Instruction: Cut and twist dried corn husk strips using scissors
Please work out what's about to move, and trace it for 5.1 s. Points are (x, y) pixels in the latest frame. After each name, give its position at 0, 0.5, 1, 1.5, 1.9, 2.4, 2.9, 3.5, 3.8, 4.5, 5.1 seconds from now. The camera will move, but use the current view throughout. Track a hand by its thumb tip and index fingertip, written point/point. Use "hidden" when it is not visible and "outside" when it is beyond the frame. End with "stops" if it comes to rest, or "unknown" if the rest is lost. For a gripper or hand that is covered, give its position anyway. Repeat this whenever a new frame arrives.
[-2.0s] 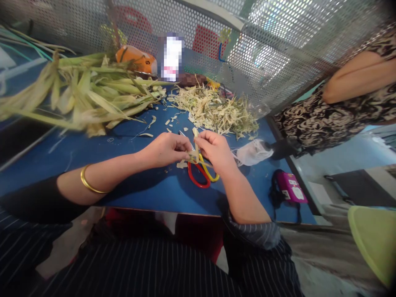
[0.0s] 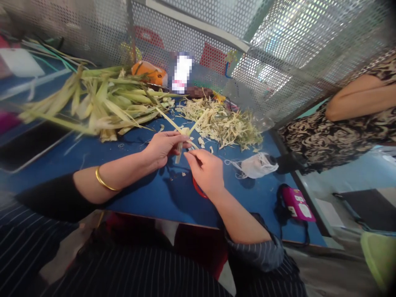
knotted cross of corn husk strips: (186, 136) (187, 137) (185, 138) (189, 144) (188, 143) (192, 155) (194, 163) (196, 166) (192, 149) (193, 151) (193, 144)
left hand: (189, 138)/(187, 139) (191, 138)/(188, 141) (189, 136)/(186, 140) (195, 147)/(189, 147) (194, 144)/(188, 145) (202, 155)/(196, 158) (202, 165)/(196, 171) (203, 171)/(201, 175) (197, 144)/(197, 153) (201, 149)/(198, 153) (199, 148)/(198, 147)
right hand: (189, 156)/(186, 158) (180, 163)/(181, 171) (175, 172)/(178, 180) (190, 153)/(193, 161) (196, 152)/(195, 161) (198, 147)/(199, 150) (196, 151)/(195, 151) (196, 150)/(196, 155) (220, 135)/(217, 140) (206, 142)/(203, 145) (186, 153)/(184, 155)

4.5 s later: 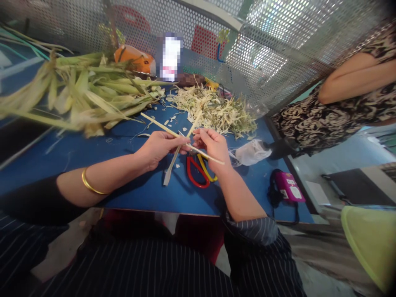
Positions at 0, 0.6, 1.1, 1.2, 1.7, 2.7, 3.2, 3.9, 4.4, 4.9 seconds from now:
knotted cross of corn husk strips: (185, 141) (184, 134) (183, 134) (183, 134) (184, 134) (187, 147) (180, 140) (185, 159) (187, 155) (182, 136)
left hand: (192, 138)/(190, 143) (190, 137)/(190, 136) (186, 137)/(187, 132) (186, 137)/(187, 131) (185, 134)/(185, 130) (194, 147)/(189, 149) (187, 138)/(185, 143) (195, 162)/(189, 168) (194, 153)/(190, 160) (184, 135)/(185, 136)
right hand: (198, 131)/(196, 134) (178, 144)/(176, 147) (177, 149)/(180, 153) (177, 149)/(180, 153) (191, 139)/(192, 136) (195, 134)/(194, 138) (209, 129)/(204, 125) (185, 144)/(186, 146) (197, 135)/(194, 134) (201, 134)/(197, 138)

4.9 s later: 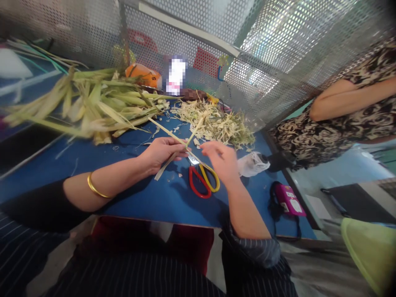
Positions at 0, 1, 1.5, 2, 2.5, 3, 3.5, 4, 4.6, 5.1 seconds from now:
knotted cross of corn husk strips: (186, 147) (188, 145) (199, 143) (188, 147) (185, 149) (187, 155) (187, 163) (185, 146) (184, 145) (187, 148)
left hand: (188, 146)/(188, 147) (186, 142)/(191, 142) (185, 136)/(187, 135) (191, 149)/(191, 150) (188, 146)/(189, 145) (193, 154)/(192, 155) (194, 161)/(193, 167) (187, 147)/(191, 146) (190, 149)/(190, 147) (193, 152)/(193, 150)
right hand: (204, 145)/(200, 149) (192, 152)/(192, 149) (204, 146)/(200, 145) (203, 149)/(199, 143) (186, 159)/(190, 167) (201, 149)/(201, 142) (197, 152)/(196, 154) (193, 156)/(191, 158) (176, 166)/(171, 163) (195, 149)/(194, 151)

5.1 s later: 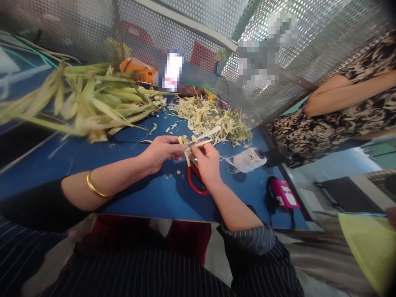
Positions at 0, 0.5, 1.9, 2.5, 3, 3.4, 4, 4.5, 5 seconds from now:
knotted cross of corn husk strips: (186, 144) (178, 139) (180, 141) (185, 142) (186, 144) (188, 148) (191, 155) (194, 161) (193, 162)
left hand: (191, 148)/(191, 147) (184, 139)/(179, 141) (188, 142)/(184, 143) (189, 145)/(181, 141) (188, 146)/(184, 145) (188, 150)/(185, 148) (193, 158)/(190, 157) (196, 168)/(196, 168) (196, 168)/(192, 174)
right hand: (193, 146)/(192, 148) (191, 155)/(181, 143) (189, 152)/(188, 155) (201, 141)/(198, 140) (194, 147)/(197, 154) (190, 154)/(193, 161) (187, 151)/(190, 152) (197, 144)/(196, 150) (200, 141)/(197, 147)

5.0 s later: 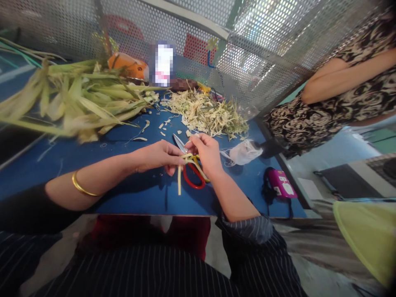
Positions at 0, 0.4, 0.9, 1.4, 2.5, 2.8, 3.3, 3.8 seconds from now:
knotted cross of corn husk strips: (187, 157) (184, 155) (178, 143) (175, 139) (174, 136) (176, 139) (181, 149) (183, 153)
left hand: (189, 163)/(185, 169) (191, 160)/(183, 167) (186, 147)/(180, 150) (183, 145)/(178, 146) (178, 137)/(178, 137) (181, 140)/(178, 140) (187, 148)/(185, 152) (187, 155)/(185, 158)
right hand: (193, 135)/(191, 142) (194, 132)/(190, 136) (189, 143)/(187, 146) (168, 157)/(167, 156) (176, 151)/(176, 141) (182, 147)/(184, 152) (187, 139)/(187, 144) (188, 138)/(189, 142)

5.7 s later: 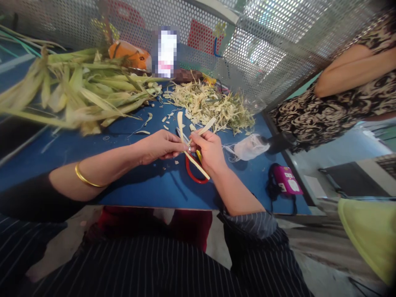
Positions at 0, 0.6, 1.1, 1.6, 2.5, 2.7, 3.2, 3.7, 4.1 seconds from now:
knotted cross of corn husk strips: (186, 148) (187, 152) (187, 156) (181, 135) (181, 130) (180, 128) (176, 129) (179, 134) (181, 137)
left hand: (191, 149)/(184, 156) (194, 153)/(188, 160) (195, 160)/(185, 169) (183, 137)/(185, 137) (188, 133)/(189, 133) (188, 133)/(186, 131) (178, 132)/(180, 127) (184, 135)/(182, 134) (186, 131)/(186, 139)
right hand: (190, 133)/(192, 137) (189, 135)/(188, 138) (183, 139)/(189, 147) (200, 125)/(194, 134) (176, 143)/(178, 147) (180, 142)/(183, 149) (216, 120)/(210, 119) (178, 143)/(181, 151) (192, 129)/(189, 135)

